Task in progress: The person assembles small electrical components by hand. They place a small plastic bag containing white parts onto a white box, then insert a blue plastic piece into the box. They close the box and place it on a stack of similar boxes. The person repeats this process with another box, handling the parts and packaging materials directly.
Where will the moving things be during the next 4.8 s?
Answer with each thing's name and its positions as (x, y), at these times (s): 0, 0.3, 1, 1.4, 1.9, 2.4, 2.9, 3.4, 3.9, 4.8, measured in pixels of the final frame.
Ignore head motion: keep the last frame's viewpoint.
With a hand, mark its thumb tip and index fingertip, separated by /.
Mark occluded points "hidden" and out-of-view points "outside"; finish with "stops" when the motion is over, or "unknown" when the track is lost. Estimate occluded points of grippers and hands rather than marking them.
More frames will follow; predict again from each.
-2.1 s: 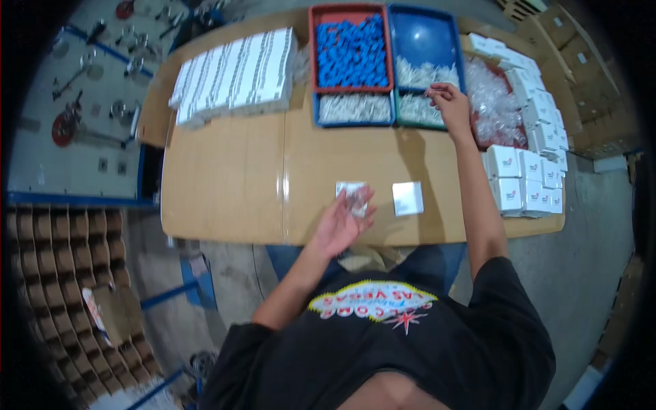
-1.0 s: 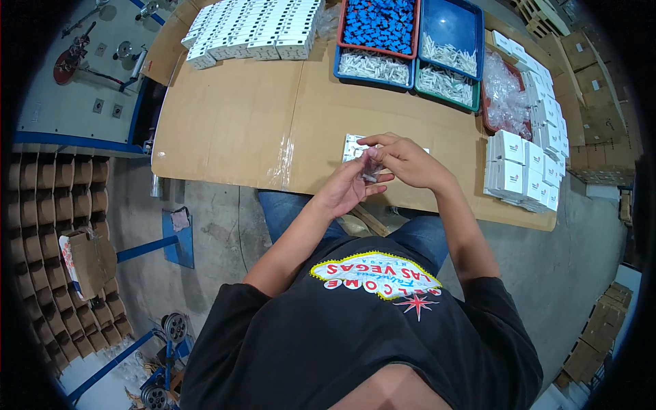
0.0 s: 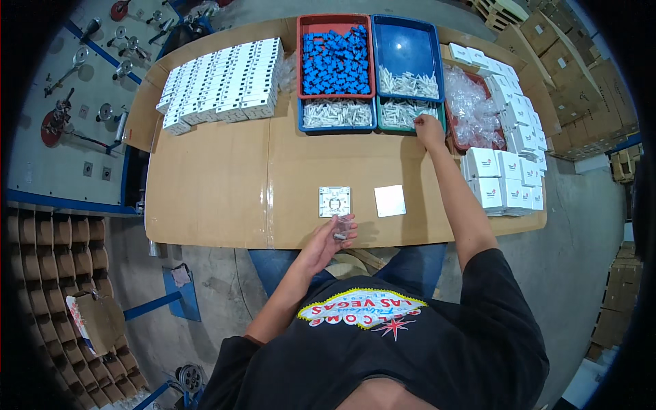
small clear plastic bag: (340, 229) (337, 220) (348, 218) (350, 224) (348, 219) (343, 219) (342, 214) (349, 237) (340, 228) (343, 208)
small white plastic wall plug: hidden hidden (361, 193) (355, 215) hidden hidden hidden hidden hidden hidden
left hand: (333, 216)/(351, 217) (326, 209)/(346, 209) (338, 206)/(358, 203) (345, 211)/(358, 210) (341, 208)/(356, 208) (335, 209)/(353, 207) (336, 215)/(351, 202) (361, 242)/(369, 232) (331, 220)/(347, 216) (329, 200)/(351, 193)
right hand: (418, 122)/(416, 120) (412, 121)/(413, 120) (365, 194)/(364, 187) (360, 216)/(359, 211) (348, 206)/(345, 212) (343, 202)/(340, 209) (349, 195)/(345, 196) (368, 128)/(369, 126) (347, 114)/(344, 116) (351, 189)/(351, 183)

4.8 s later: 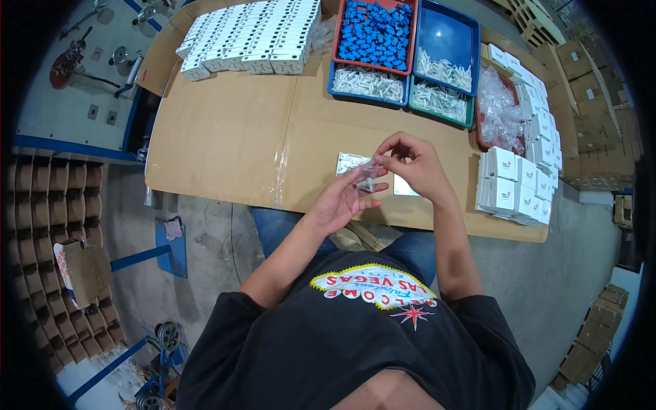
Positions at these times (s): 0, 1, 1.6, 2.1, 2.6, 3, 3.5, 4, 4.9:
small clear plastic bag: (367, 177) (365, 180) (367, 182) (366, 181) (365, 185) (366, 185) (364, 188) (360, 203) (354, 174)
left hand: (353, 167)/(376, 164) (357, 171)/(361, 169) (359, 173)/(361, 168) (356, 172)/(359, 167) (359, 174)/(362, 169) (358, 173)/(363, 170) (356, 175)/(359, 173) (359, 198)/(359, 188) (346, 173)/(347, 165)
right hand: (379, 159)/(381, 153) (377, 175)/(375, 168) (376, 174)/(374, 169) (373, 174)/(372, 170) (370, 176)/(370, 172) (371, 175)/(372, 173) (369, 179)/(368, 177) (368, 202)/(368, 199) (365, 175)/(362, 170)

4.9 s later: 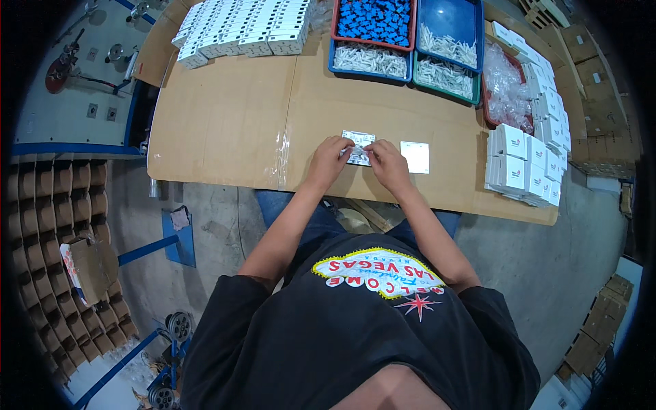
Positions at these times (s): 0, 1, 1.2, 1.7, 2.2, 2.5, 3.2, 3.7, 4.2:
left hand: (350, 152)/(351, 144) (357, 169)/(359, 155) (357, 168)/(360, 155) (357, 169)/(356, 153) (360, 171)/(347, 139) stops
right hand: (370, 153)/(367, 148) (370, 150)/(373, 148) (371, 150)/(373, 149) (372, 146)/(375, 142) (373, 146)/(377, 142) (382, 142)/(382, 141) (421, 67)/(419, 67) (414, 78)/(412, 76) outside

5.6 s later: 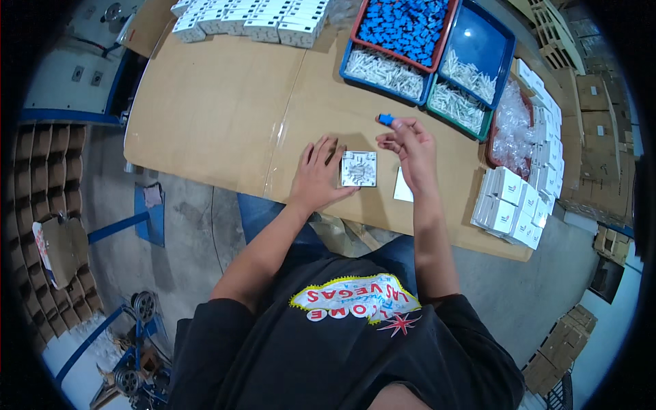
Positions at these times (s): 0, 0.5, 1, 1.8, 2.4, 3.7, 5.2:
small clear plastic bag: (359, 170) (359, 170) (359, 170) (359, 170) (337, 185) hidden hidden
white square box base: (359, 168) (352, 170) (350, 170) (359, 169) (340, 187) (349, 195) (354, 195)
white square box lid: (403, 187) (403, 187) (403, 187) (409, 183) (414, 190) (364, 207) (365, 206)
small blue plastic piece: (385, 120) (351, 157) (348, 158) (346, 156) (352, 172) hidden hidden
left hand: (355, 188)/(343, 146) (356, 188)/(340, 147) (356, 187)/(341, 148) (354, 186)/(341, 148) (325, 173)/(351, 160) (345, 169)/(372, 177) (348, 182)/(370, 182)
right hand: (394, 125)/(392, 123) (354, 163)/(355, 150) (351, 166)/(351, 153) (409, 192)/(427, 188) (427, 182)/(430, 175) (347, 228)/(360, 185) (350, 224)/(364, 182)

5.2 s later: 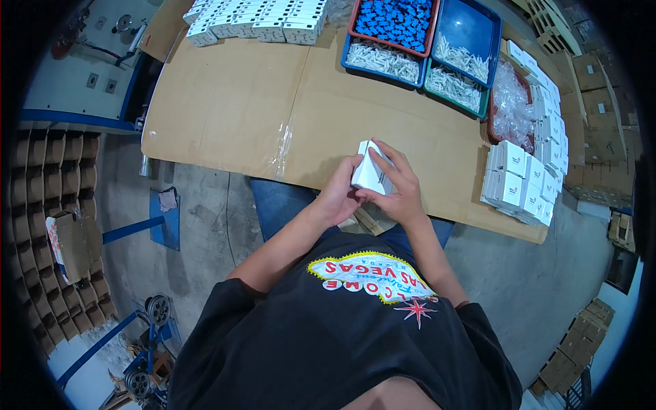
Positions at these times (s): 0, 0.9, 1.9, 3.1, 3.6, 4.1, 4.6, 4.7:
white square box base: (361, 166) (364, 170) (367, 176) (364, 181) (364, 184) (357, 189) (362, 185) (362, 184)
white square box lid: (371, 171) (369, 169) (371, 146) (359, 160) (359, 165) (361, 178) (369, 183) (369, 183)
left hand: (355, 155)/(376, 157) (339, 139)/(381, 155) (347, 146)/(387, 163) (348, 152)/(383, 165) (348, 156)/(382, 169) (341, 155)/(375, 167) (350, 153)/(381, 167) (349, 152)/(381, 165)
right hand: (359, 193)/(369, 151) (372, 197)/(375, 155) (380, 151)/(366, 143) (369, 167)/(357, 158) (368, 169)/(358, 164) (362, 187)/(354, 165) (366, 211)/(362, 170) (365, 213)/(362, 169)

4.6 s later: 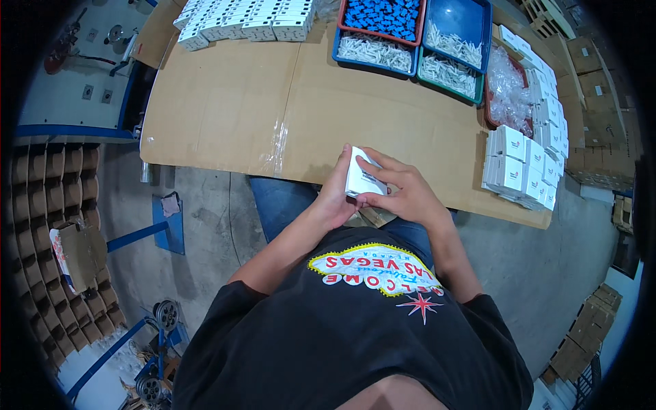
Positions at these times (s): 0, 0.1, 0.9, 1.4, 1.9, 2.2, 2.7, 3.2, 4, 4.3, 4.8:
white square box base: (360, 176) (360, 175) (385, 168) (385, 168) (371, 156) (370, 160) (379, 160) (375, 172) stops
white square box lid: (366, 174) (366, 173) (384, 175) (384, 175) (372, 161) (371, 164) (377, 168) (375, 177) stops
left hand: (345, 144)/(377, 158) (344, 143)/(377, 155) (379, 188)/(383, 161) (376, 188)/(382, 161) (368, 170)/(368, 151) (365, 173)/(366, 153) (374, 185)/(374, 153) (370, 182)/(375, 165) (363, 179)/(368, 159) (368, 181)/(375, 164) (362, 178)/(366, 164)
right hand: (364, 202)/(358, 161) (363, 204)/(358, 160) (393, 175)/(396, 154) (396, 176)/(396, 154) (382, 180)/(383, 161) (381, 181)/(383, 165) (383, 176)/(395, 150) (377, 185)/(382, 165) stops

